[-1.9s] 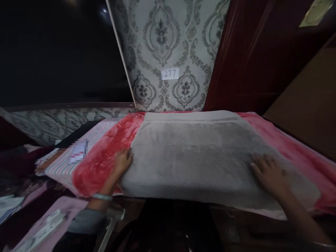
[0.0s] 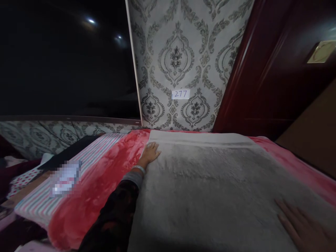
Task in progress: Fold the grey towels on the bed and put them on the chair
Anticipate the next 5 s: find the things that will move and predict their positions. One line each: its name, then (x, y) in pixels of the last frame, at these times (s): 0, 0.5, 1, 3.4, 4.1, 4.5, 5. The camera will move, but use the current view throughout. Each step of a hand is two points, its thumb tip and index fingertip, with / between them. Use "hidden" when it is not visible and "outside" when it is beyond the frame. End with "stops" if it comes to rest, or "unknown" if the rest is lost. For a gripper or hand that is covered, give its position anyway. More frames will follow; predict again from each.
grey towel: (210, 185) (210, 185) (210, 185) (210, 185) (225, 202) (224, 201) (223, 193)

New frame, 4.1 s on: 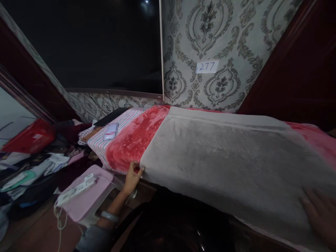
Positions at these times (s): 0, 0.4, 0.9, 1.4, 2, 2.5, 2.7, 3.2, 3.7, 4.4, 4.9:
grey towel: (226, 162) (225, 162) (224, 153) stops
left hand: (144, 166)/(140, 165) (143, 172)/(144, 175) (153, 152)/(153, 149) (170, 137)/(168, 129) (173, 132)/(172, 125) (172, 123)/(169, 119) (172, 121)/(170, 120) (187, 138)/(187, 130) (186, 137)/(186, 129) (187, 137)/(187, 130) (178, 141)/(176, 132)

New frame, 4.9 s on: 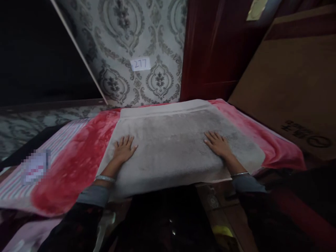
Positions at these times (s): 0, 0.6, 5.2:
left hand: (135, 146)/(132, 138) (117, 165)/(117, 158) (110, 154)/(110, 149)

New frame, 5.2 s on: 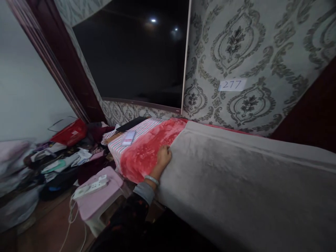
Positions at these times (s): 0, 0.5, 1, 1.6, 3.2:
grey towel: (244, 182) (245, 182) (253, 190) (251, 189) (239, 185)
left hand: (170, 151)/(171, 148) (170, 152)/(171, 145) (172, 148)/(174, 144) (170, 146)/(171, 145) (170, 144)/(169, 146)

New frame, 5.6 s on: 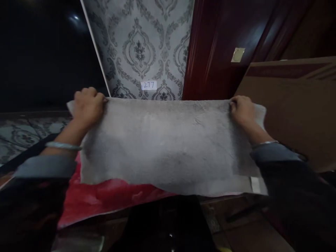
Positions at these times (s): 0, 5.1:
grey towel: (168, 143) (163, 160)
right hand: (231, 105)/(226, 102) (211, 129)/(212, 128)

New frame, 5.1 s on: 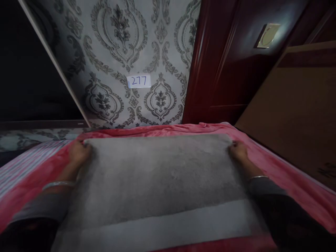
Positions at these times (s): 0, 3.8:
grey towel: (160, 185) (151, 182)
right hand: (228, 142)/(229, 141) (284, 218)/(275, 206)

